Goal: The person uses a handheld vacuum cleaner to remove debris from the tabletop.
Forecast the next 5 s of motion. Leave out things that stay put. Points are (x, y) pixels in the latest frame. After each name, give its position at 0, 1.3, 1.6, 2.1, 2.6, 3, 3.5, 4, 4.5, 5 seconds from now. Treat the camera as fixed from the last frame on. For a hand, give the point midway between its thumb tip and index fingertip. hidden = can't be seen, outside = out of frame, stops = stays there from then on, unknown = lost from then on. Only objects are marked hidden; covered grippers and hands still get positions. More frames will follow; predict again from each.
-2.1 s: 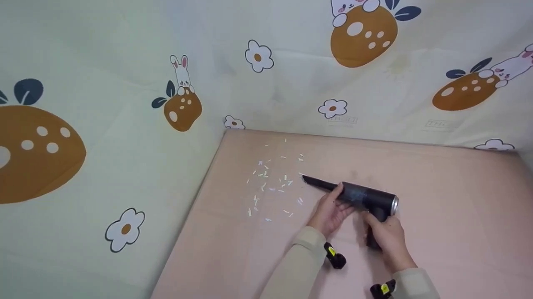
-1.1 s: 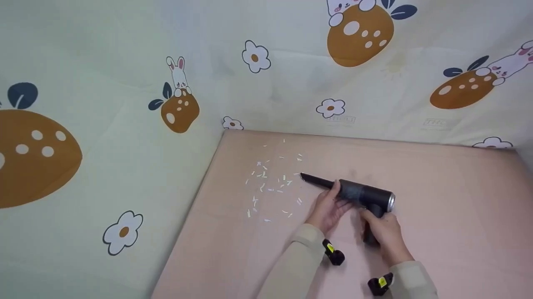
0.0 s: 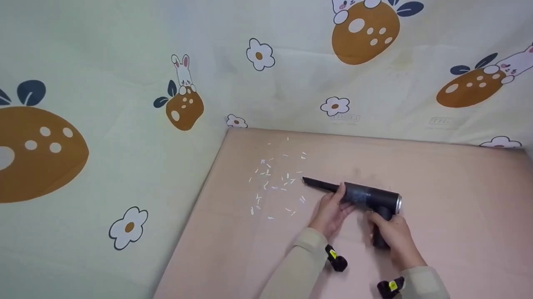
black handheld vacuum cleaner: (367, 197) (375, 200) stops
left hand: (341, 188) (323, 186) (314, 183) (308, 180) (303, 180) (302, 180) (307, 183) (310, 185) (306, 182) (305, 184)
right hand: (368, 218) (377, 220) stops

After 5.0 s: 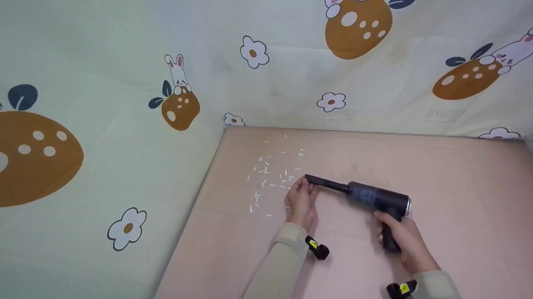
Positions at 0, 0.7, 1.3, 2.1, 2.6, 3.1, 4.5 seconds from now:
left hand: (303, 180) (318, 181) (338, 186) (349, 191) (348, 193) (347, 195) (344, 199)

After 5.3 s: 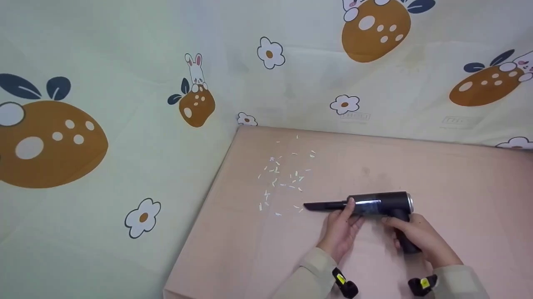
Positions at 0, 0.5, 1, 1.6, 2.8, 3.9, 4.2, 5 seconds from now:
black handheld vacuum cleaner: (376, 204) (374, 205) (371, 204) (363, 203) (348, 202) (343, 202) (340, 200) (334, 195)
left hand: (350, 202) (348, 203) (345, 202) (338, 201) (324, 203) (318, 200) (316, 198) (310, 191)
right hand: (381, 225) (379, 224) (375, 225) (369, 223) (355, 220) (349, 221) (345, 218) (336, 215)

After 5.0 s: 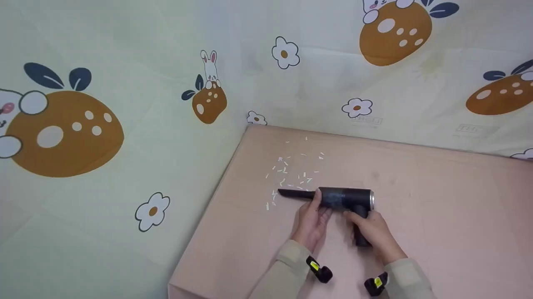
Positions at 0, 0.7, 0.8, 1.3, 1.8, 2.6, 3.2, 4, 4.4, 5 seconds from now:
black handheld vacuum cleaner: (342, 199) (337, 196) (337, 196) (335, 198) (336, 199) (336, 199) (336, 201) (333, 202) (330, 201) (336, 202)
left hand: (319, 193) (312, 191) (312, 192) (310, 194) (311, 195) (311, 196) (310, 198) (308, 200) (305, 200) (311, 198)

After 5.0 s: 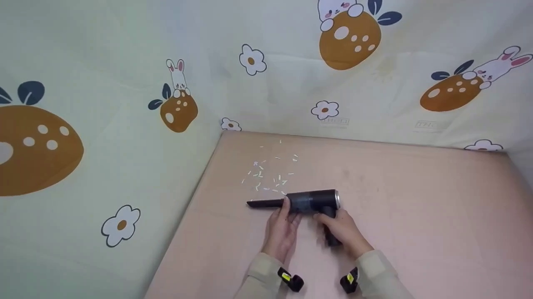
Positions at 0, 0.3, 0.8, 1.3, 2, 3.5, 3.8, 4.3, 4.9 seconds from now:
black handheld vacuum cleaner: (309, 202) (311, 202) (315, 202) (315, 200) (315, 200) (345, 198) stops
left hand: (285, 200) (287, 199) (291, 198) (291, 197) (291, 197) (321, 192) stops
right hand: (315, 217) (316, 219) (319, 221) (319, 221) (319, 219) (346, 219) stops

